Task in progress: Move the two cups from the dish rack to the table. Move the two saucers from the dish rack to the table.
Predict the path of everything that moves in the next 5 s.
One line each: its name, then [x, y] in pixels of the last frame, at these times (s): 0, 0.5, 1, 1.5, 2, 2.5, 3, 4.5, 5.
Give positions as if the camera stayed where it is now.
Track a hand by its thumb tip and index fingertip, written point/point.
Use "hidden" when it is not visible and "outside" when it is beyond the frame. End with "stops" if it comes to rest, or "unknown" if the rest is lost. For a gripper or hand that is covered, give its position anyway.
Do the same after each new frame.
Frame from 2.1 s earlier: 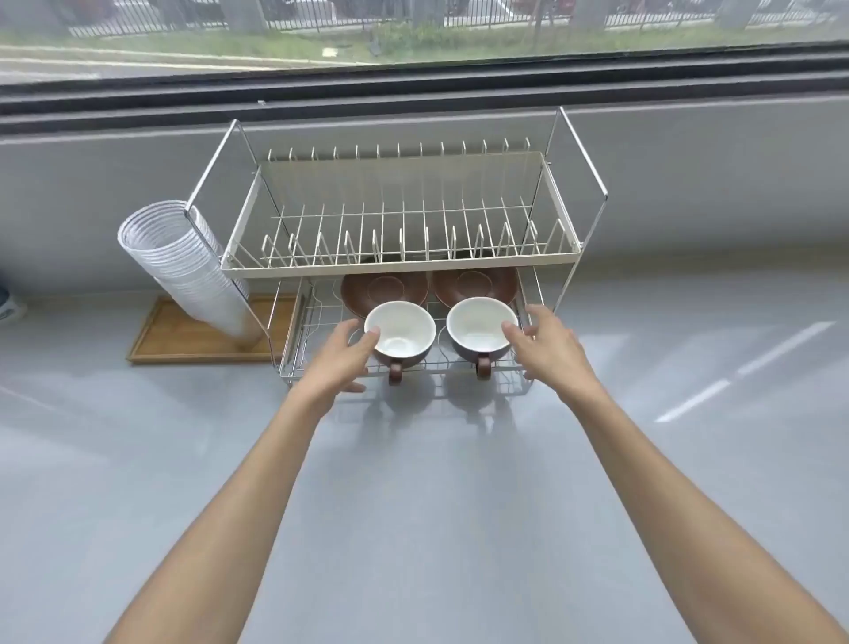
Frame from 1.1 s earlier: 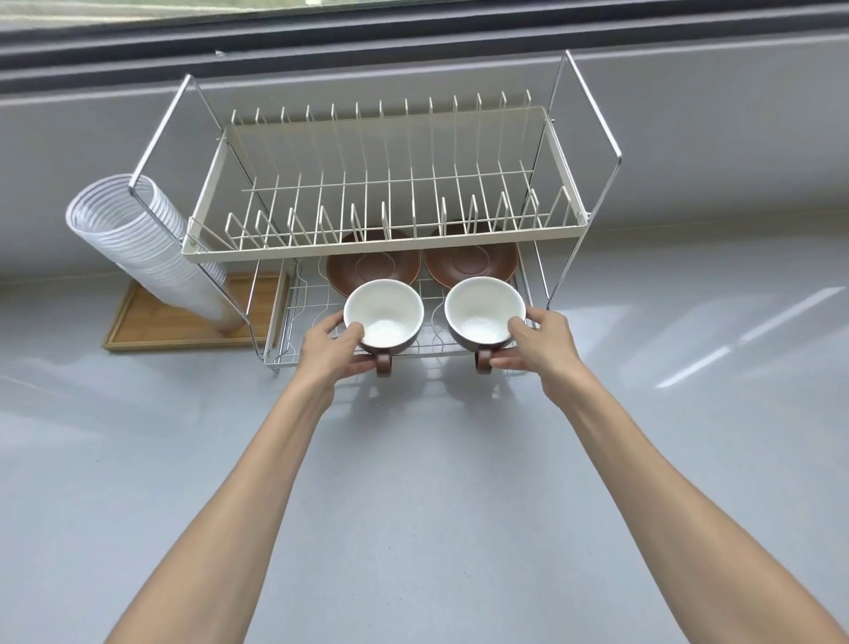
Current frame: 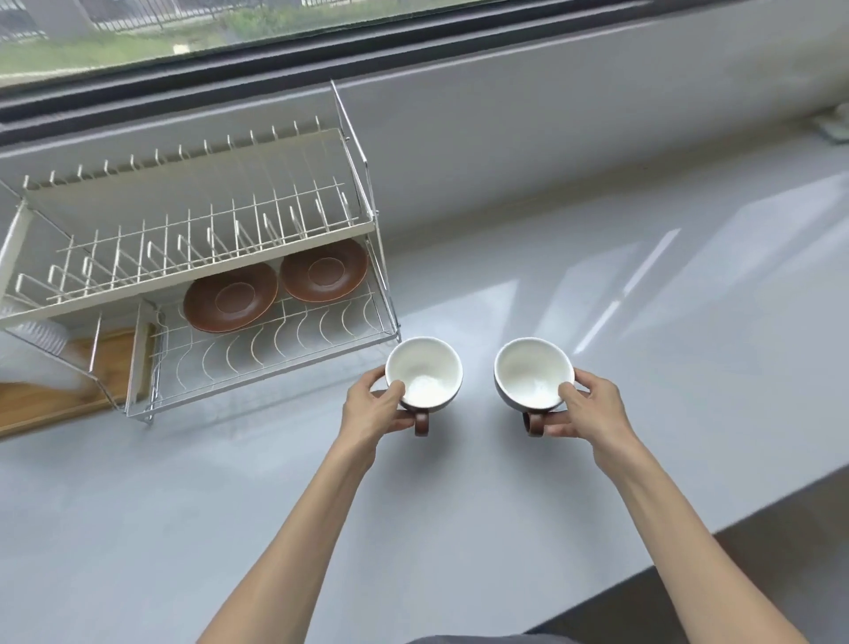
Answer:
brown cup with white interior: [423, 373] [465, 355] stops
brown cup with white interior: [533, 374] [569, 361] [560, 363] stops
brown saucer: [324, 271] [324, 271] [324, 271] [324, 271] [324, 271] [324, 271] [324, 271] [311, 268] [309, 300]
left hand: [393, 393]/[391, 370] [441, 372]/[432, 354] [446, 375]/[437, 356] [448, 373]/[439, 358] [403, 376]/[399, 365] [308, 378]/[300, 359] [291, 324]/[269, 299] [301, 272]/[273, 265] [292, 297]/[253, 288]
right hand: [568, 397]/[549, 371] [601, 384]/[584, 360] [593, 385]/[576, 360] [595, 381]/[577, 368] [551, 356]/[553, 352] [400, 357]/[406, 338] [333, 318]/[336, 285] unknown

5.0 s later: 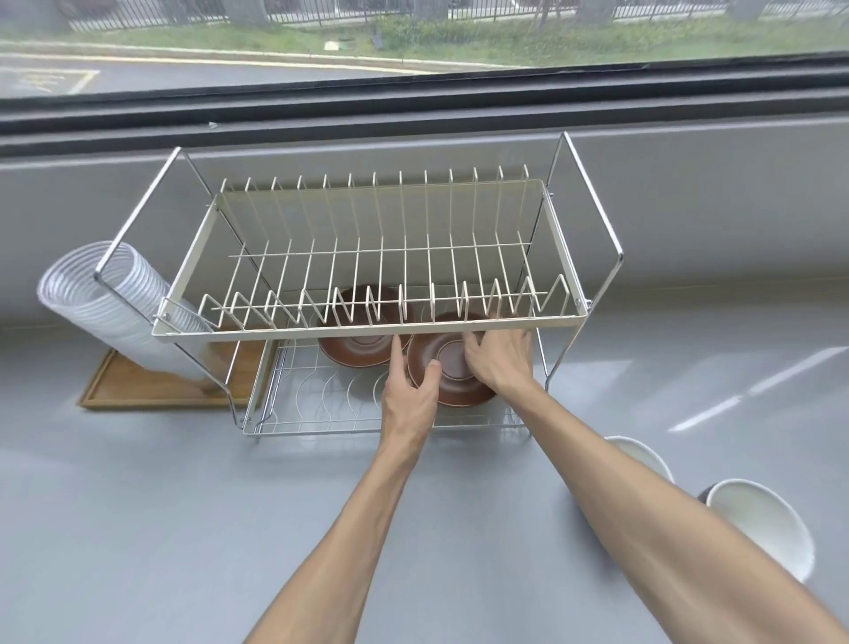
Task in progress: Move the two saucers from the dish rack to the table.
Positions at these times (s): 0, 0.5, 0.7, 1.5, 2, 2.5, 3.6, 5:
brown saucer: [452, 361] [450, 413] [460, 460] outside outside outside outside outside
left hand: [439, 358]/[395, 331] [417, 406]/[375, 376] [430, 453]/[384, 413] outside/[538, 587] outside/[676, 630] outside/[691, 631] [452, 589]/[441, 528] [339, 317]/[325, 323]
right hand: [474, 332]/[488, 347] [477, 383]/[498, 370] [494, 434]/[517, 414] outside/[676, 639] outside outside [521, 559]/[526, 513] [389, 312]/[411, 306]

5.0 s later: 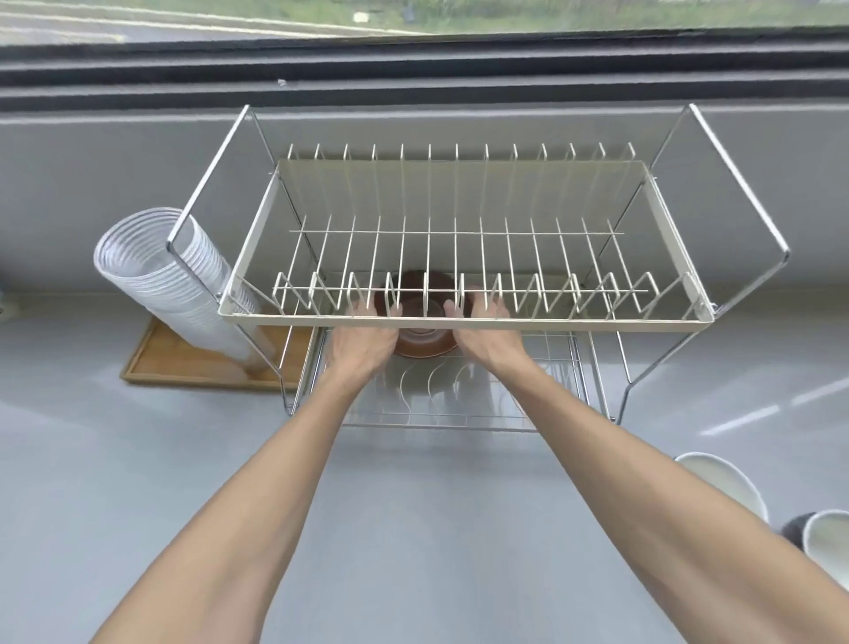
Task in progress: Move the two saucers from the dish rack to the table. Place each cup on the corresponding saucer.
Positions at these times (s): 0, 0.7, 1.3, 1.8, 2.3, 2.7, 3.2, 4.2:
brown saucer: [423, 316] [427, 340] [490, 451] [592, 615] outside outside outside outside
left hand: [399, 303]/[381, 309] [402, 307]/[383, 306] [469, 433]/[428, 386] [580, 605]/[527, 525] outside/[584, 579] outside/[576, 581] outside/[593, 595] outside
right hand: [453, 301]/[472, 296] [453, 316]/[464, 318] [541, 438]/[545, 412] [670, 616]/[670, 574] outside outside outside outside

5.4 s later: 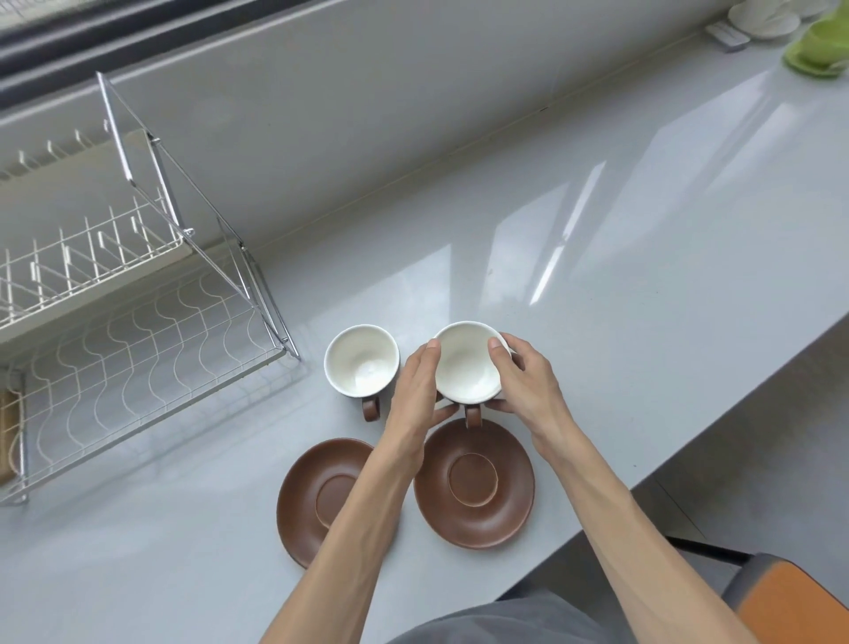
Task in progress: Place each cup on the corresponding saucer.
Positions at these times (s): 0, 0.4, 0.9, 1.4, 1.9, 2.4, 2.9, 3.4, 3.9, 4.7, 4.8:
brown cup with white interior: [362, 361] [362, 361] [362, 361] [362, 361] [362, 361] [362, 361] [362, 361] [360, 364] [345, 389] [319, 503] [320, 507]
brown cup with white interior: [470, 363] [470, 440] [472, 485] stops
left hand: [435, 339]/[446, 342] [432, 414]/[449, 412] [432, 451]/[455, 450] [437, 454]/[452, 454] [426, 448]/[426, 436] [347, 402]/[339, 379] [338, 365]/[316, 340] [337, 344]/[330, 345] [313, 373]/[316, 363] [272, 498]/[290, 474] [271, 503]/[293, 475]
right hand: [493, 340]/[487, 335] [496, 418]/[488, 406] [496, 463]/[488, 453] [499, 460]/[496, 448] [485, 442]/[492, 423] [387, 380]/[400, 351] [369, 359]/[387, 325] [370, 348]/[392, 331] [351, 368]/[378, 350] [334, 480]/[355, 454] [339, 482]/[352, 461]

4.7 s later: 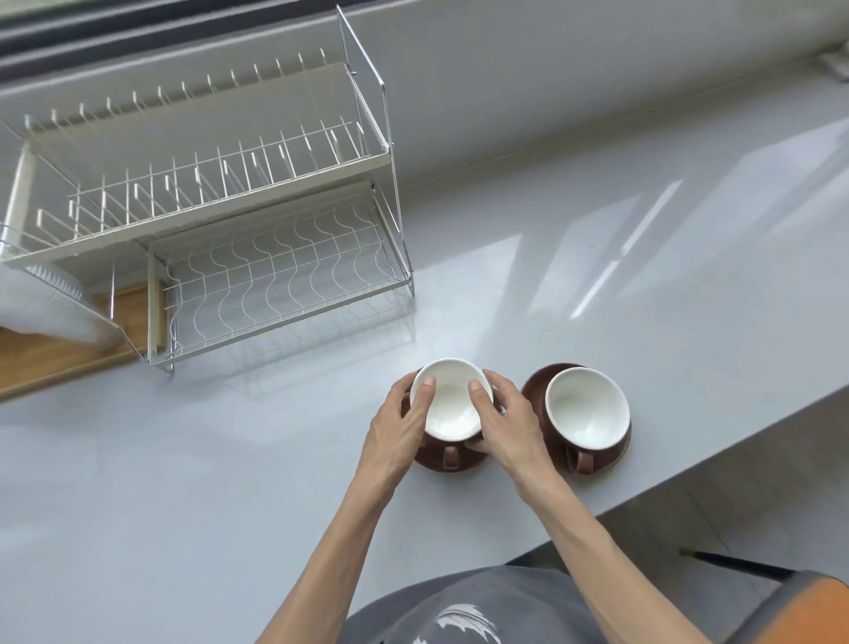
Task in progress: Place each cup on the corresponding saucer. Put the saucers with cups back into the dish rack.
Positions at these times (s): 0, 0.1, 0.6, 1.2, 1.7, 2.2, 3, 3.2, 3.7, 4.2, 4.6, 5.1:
brown cup with white interior: [451, 400] [451, 403] [448, 406] [447, 406] [448, 406] [423, 407] [346, 319] [336, 292] [323, 247] [325, 229] [328, 219] [326, 218]
brown saucer: [448, 422] [448, 422] [448, 422] [447, 419] [449, 419] [426, 421] [357, 344] [348, 319] [334, 274] [335, 254] [337, 244] [333, 238]
left hand: [433, 375]/[430, 370] [431, 379]/[431, 372] [428, 380]/[424, 377] [407, 396]/[411, 382] [413, 398]/[419, 387] [385, 404]/[395, 391] [302, 321]/[314, 310] [296, 295]/[300, 287] [286, 242]/[298, 244] [296, 230]/[307, 241] [294, 211]/[302, 220] [304, 240]/[307, 242]
right hand: [471, 379]/[477, 370] [473, 383]/[475, 375] [472, 383]/[475, 377] [485, 389]/[480, 375] [488, 391]/[476, 384] [464, 387]/[451, 393] [385, 297]/[371, 312] [375, 269]/[370, 292] [353, 225]/[345, 245] [342, 203]/[344, 215] [346, 198]/[346, 211] [343, 223]/[347, 222]

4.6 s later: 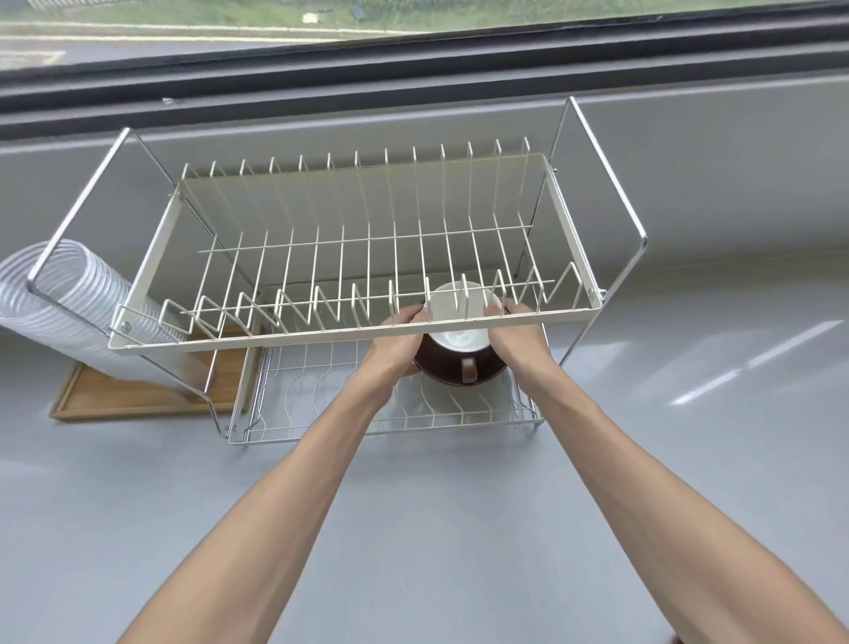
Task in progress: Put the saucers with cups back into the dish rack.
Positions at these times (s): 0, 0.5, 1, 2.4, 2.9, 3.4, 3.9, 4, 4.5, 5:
brown cup with white interior: outside outside outside outside outside outside outside [553, 642] [443, 570] [348, 460]
brown saucer: outside outside outside outside outside outside outside [544, 635] [448, 570] [362, 476]
left hand: [429, 309]/[432, 313] [435, 351]/[432, 342] [465, 465]/[457, 423] outside/[694, 636] outside outside outside/[523, 589] [513, 642]/[503, 579] [398, 577]/[406, 522] [304, 464]/[317, 431]
right hand: [491, 302]/[483, 310] [486, 340]/[485, 332] [524, 465]/[527, 428] outside outside outside [630, 620]/[599, 580] [607, 604]/[575, 571] [497, 525]/[471, 503] [400, 423]/[384, 431]

